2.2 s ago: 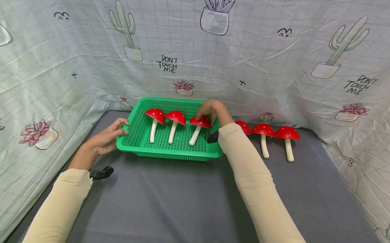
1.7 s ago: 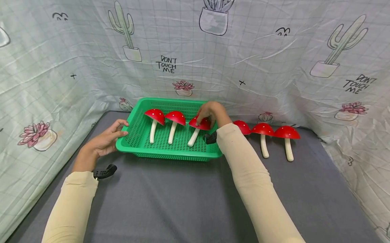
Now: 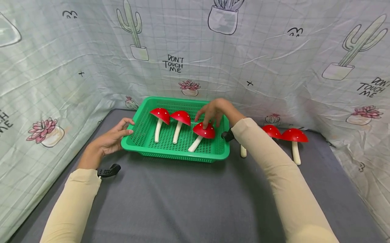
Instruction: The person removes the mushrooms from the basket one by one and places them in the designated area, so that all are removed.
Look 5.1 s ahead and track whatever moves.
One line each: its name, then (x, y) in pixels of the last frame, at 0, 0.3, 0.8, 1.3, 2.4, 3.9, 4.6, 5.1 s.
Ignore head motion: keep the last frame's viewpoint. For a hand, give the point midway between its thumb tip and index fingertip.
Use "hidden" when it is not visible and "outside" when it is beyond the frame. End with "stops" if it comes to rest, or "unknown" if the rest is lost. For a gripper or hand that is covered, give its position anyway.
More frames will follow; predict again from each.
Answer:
red-capped toy mushroom with white stem: (203, 134) (203, 135) (201, 133) (198, 129) (202, 115) (239, 128) (250, 134) (256, 142)
right hand: (198, 125) (197, 131) (194, 129) (191, 123) (195, 114) (234, 125) (244, 130) (251, 139)

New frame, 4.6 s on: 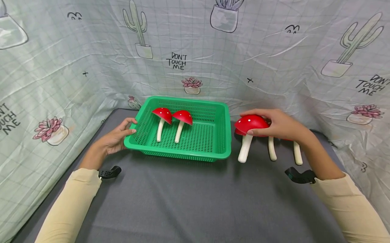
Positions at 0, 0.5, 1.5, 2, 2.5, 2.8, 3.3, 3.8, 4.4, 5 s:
red-capped toy mushroom with white stem: (250, 128) (256, 137) (256, 150) (252, 156) (252, 158) (251, 161) (250, 164) stops
right hand: (245, 125) (251, 134) (251, 147) (247, 153) (246, 156) (246, 157) (244, 161) stops

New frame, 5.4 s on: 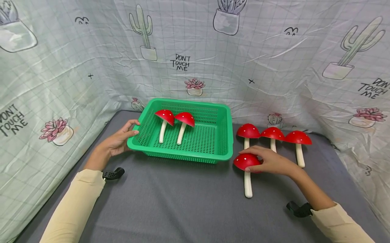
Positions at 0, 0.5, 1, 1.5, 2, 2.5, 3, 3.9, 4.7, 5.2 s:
right hand: (243, 162) (242, 161) (244, 159) (246, 152) (239, 148) (234, 142) (222, 132) (195, 117) (185, 110) (181, 114)

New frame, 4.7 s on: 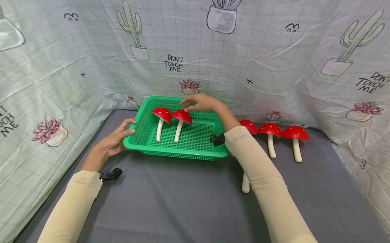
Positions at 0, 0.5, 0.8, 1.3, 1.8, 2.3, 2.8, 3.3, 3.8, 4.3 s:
red-capped toy mushroom with white stem: (182, 120) (182, 120) (180, 122) (180, 121) (183, 117) (185, 111) (188, 110) (198, 109) (208, 110) (222, 109)
right hand: (181, 108) (178, 112) (176, 116) (175, 119) (178, 114) (180, 109) (185, 108) (195, 107) (206, 108) (220, 107)

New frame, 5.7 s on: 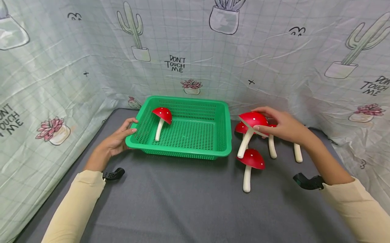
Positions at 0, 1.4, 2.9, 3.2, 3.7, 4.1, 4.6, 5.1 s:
red-capped toy mushroom with white stem: (253, 124) (283, 143) (278, 166) (278, 167) (279, 167) stops
right hand: (252, 120) (283, 141) (275, 163) (275, 162) (277, 161) (278, 149) (264, 145) (245, 138)

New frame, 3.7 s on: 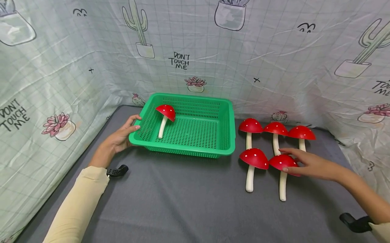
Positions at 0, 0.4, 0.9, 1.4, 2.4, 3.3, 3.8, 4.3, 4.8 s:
right hand: (281, 161) (283, 148) (268, 144) (249, 137) (219, 126) (198, 117) (189, 111) (181, 106) (176, 104)

